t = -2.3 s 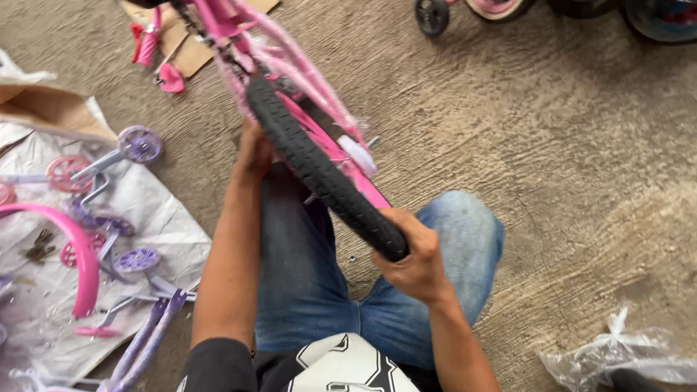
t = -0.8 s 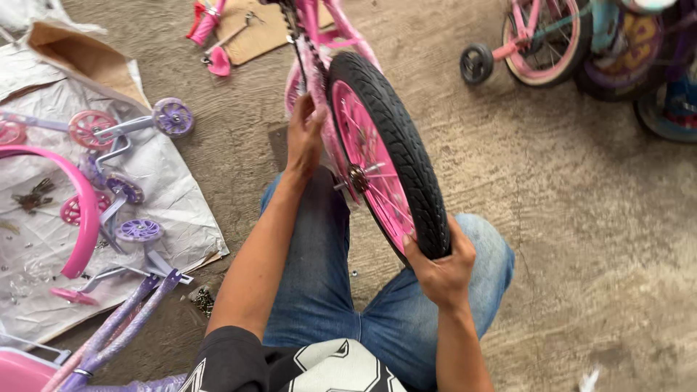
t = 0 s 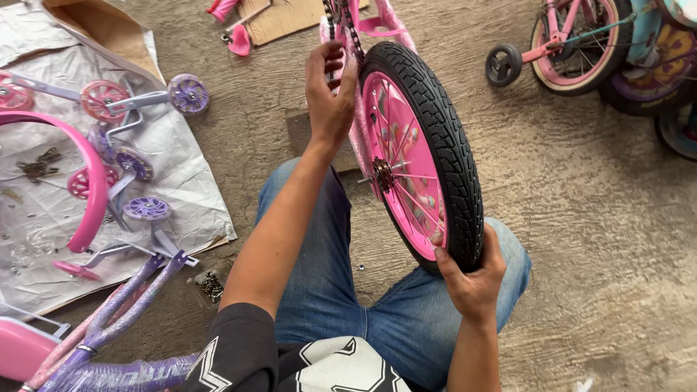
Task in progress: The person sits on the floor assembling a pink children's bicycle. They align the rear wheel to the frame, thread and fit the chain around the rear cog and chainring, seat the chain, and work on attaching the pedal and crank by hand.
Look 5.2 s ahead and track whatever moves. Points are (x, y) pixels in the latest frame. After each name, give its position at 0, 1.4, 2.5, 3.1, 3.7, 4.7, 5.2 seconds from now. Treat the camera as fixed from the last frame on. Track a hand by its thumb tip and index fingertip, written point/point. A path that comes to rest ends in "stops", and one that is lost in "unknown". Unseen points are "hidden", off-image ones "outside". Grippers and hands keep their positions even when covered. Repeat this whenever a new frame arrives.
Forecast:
pink children's bicycle frame: (357, 49) (361, 54) (361, 54) (361, 54) (353, 67) stops
metal bicycle chain: (351, 44) (363, 107) (365, 89) (370, 133) (376, 129) stops
left hand: (353, 64)/(341, 47) (380, 167)/(389, 156) (361, 107)/(356, 67) (369, 183)/(375, 172) (346, 67)/(339, 35) (377, 99)/(373, 92) (366, 99)/(364, 97)
right hand: (438, 247)/(455, 228) (383, 200)/(391, 181) (377, 210)/(389, 181) (398, 228)/(394, 229) (405, 230)/(397, 230) (395, 220)/(392, 218) (395, 217)/(390, 216)

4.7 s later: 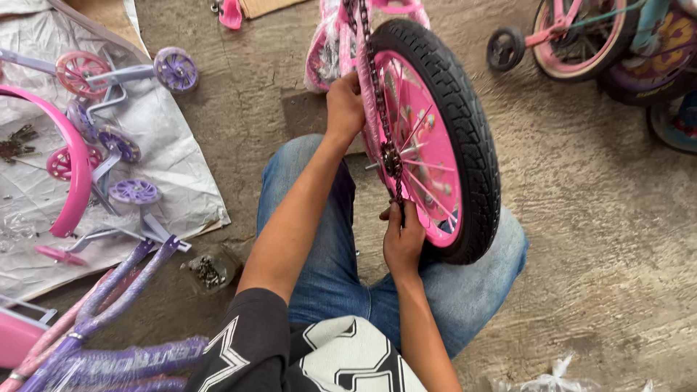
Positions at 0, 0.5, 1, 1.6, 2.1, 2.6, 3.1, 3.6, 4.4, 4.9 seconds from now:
metal bicycle chain: (381, 114) (381, 110) (379, 106) (377, 98) (375, 97) (377, 96) (376, 93) (376, 96) (376, 94) (371, 88)
left hand: (380, 81)/(375, 74) (369, 80)/(365, 78) (372, 79)/(366, 73) (366, 84)/(360, 71) (380, 97)/(381, 82) (371, 108)/(373, 97) (365, 107)/(368, 101) (379, 105)/(376, 97) (380, 111)/(376, 104) (380, 109)/(374, 103)
right hand: (396, 206)/(392, 204) (395, 203)/(390, 202) (382, 177)/(383, 172) (370, 138)/(377, 122) (377, 156)/(369, 150) (367, 140)/(378, 118) (392, 141)/(379, 118) (402, 142)/(390, 124) (390, 129)/(380, 119) (389, 124)/(377, 112)

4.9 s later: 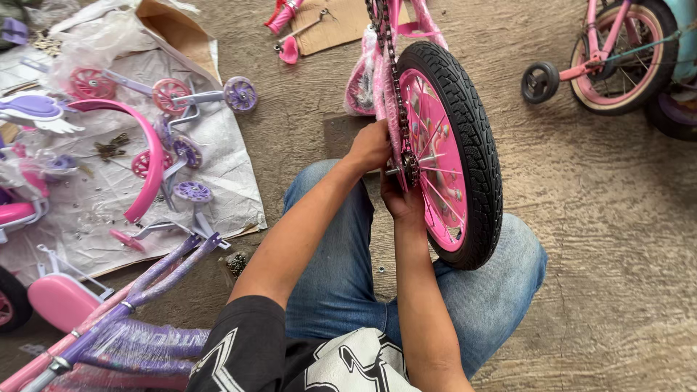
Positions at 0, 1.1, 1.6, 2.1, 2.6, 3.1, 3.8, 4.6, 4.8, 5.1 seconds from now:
pink wheel with black tire: (446, 158) (446, 158) (446, 158) (446, 158) (446, 158) (446, 158) (446, 158) (461, 178) (467, 187) (473, 186)
metal bicycle chain: (400, 109) (386, 96) (387, 94) (397, 116) (415, 130) (413, 140) (424, 135) (433, 132) (434, 122) (438, 109)
left hand: (407, 128)/(403, 123) (399, 120)/(403, 111) (393, 135)/(391, 127) (415, 161)/(415, 144) (411, 169)/(417, 155) (402, 171)/(416, 160) (402, 179)/(416, 170) (405, 141)/(408, 140) (399, 121)/(404, 123) (391, 86)/(399, 94)
right hand: (415, 142)/(405, 130) (411, 166)/(404, 151) (409, 179)/(401, 166) (412, 201)/(410, 187) (419, 210)/(417, 189) (407, 215)/(416, 202) (422, 207)/(419, 188) (450, 306)/(473, 277) (493, 301)/(514, 272) (511, 257)/(533, 227)

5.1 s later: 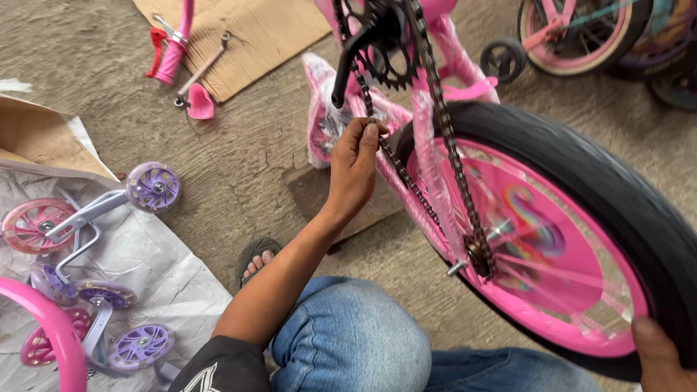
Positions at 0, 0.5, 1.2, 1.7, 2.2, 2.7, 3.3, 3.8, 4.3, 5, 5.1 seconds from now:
metal bicycle chain: (449, 142) (457, 134) (460, 128) (463, 137) (457, 136) (464, 131) (470, 129) (467, 127) (468, 130) (448, 127) (447, 129)
left hand: (376, 126)/(386, 130) (373, 119)/(385, 120) (386, 93)/(408, 95) (385, 97)/(397, 105) (368, 95)/(370, 84) (380, 105)/(377, 78) (380, 90)/(381, 82) (383, 95)/(382, 81) (383, 99)/(382, 84) (367, 89)/(372, 72) (365, 87)/(370, 75)
right hand: (605, 301)/(624, 263) (613, 276)/(637, 234) (496, 306)/(517, 245) (420, 150)/(396, 126) (413, 128)/(403, 123) (405, 130)/(399, 123) (406, 112)/(398, 111) (407, 119)/(410, 105) (400, 119)/(396, 104) stops

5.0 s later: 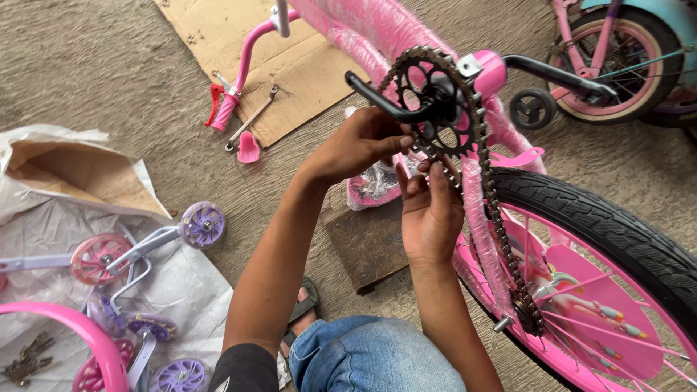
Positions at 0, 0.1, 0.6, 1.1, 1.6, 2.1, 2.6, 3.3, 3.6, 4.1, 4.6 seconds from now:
left hand: (410, 144)/(412, 128) (408, 143)/(410, 131) (408, 138)/(416, 129) (409, 139)/(416, 129) (405, 135)/(411, 128) (408, 130)/(413, 126) (408, 132)/(407, 129) (407, 132)/(406, 127) (403, 128)/(399, 122) (393, 116)/(400, 102) (395, 108)/(406, 100)
right hand: (439, 168)/(433, 161) (437, 169)/(435, 158) (435, 168)/(432, 157) (434, 167)/(432, 157) (447, 175)/(425, 164) (457, 192)/(438, 184) (456, 189)/(439, 184) (459, 187)/(441, 179) (457, 185)/(442, 176) (445, 165)/(423, 154) (436, 179)/(413, 159)

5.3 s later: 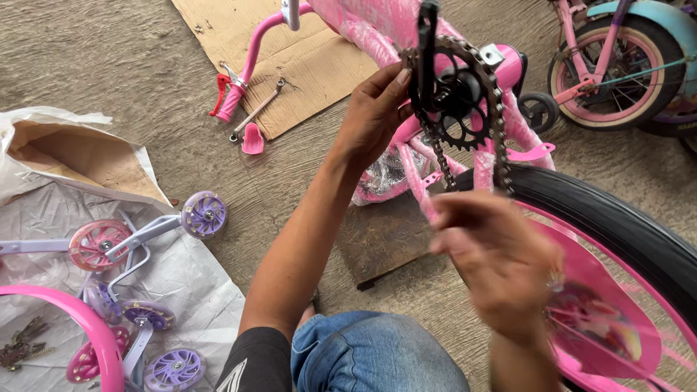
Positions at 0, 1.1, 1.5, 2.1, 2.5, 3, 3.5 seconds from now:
metal bicycle chain: (501, 158) (452, 184) (497, 129) (495, 140) (496, 143) (502, 166) (505, 184)
black crank with chainring: (452, 93) (453, 97) (457, 105) (463, 116) stops
left hand: (403, 73)/(419, 65) (428, 33)/(443, 19) (464, 46)/(478, 22) (465, 55)/(480, 32) (459, 45)/(468, 22) (451, 8)/outside (472, 9)/outside
right hand: (457, 223)/(449, 193) (494, 123)/(503, 100) (497, 157)/(510, 133) (494, 165)/(507, 144) (494, 160)/(505, 136) (511, 88)/(519, 50) (483, 97)/(506, 62)

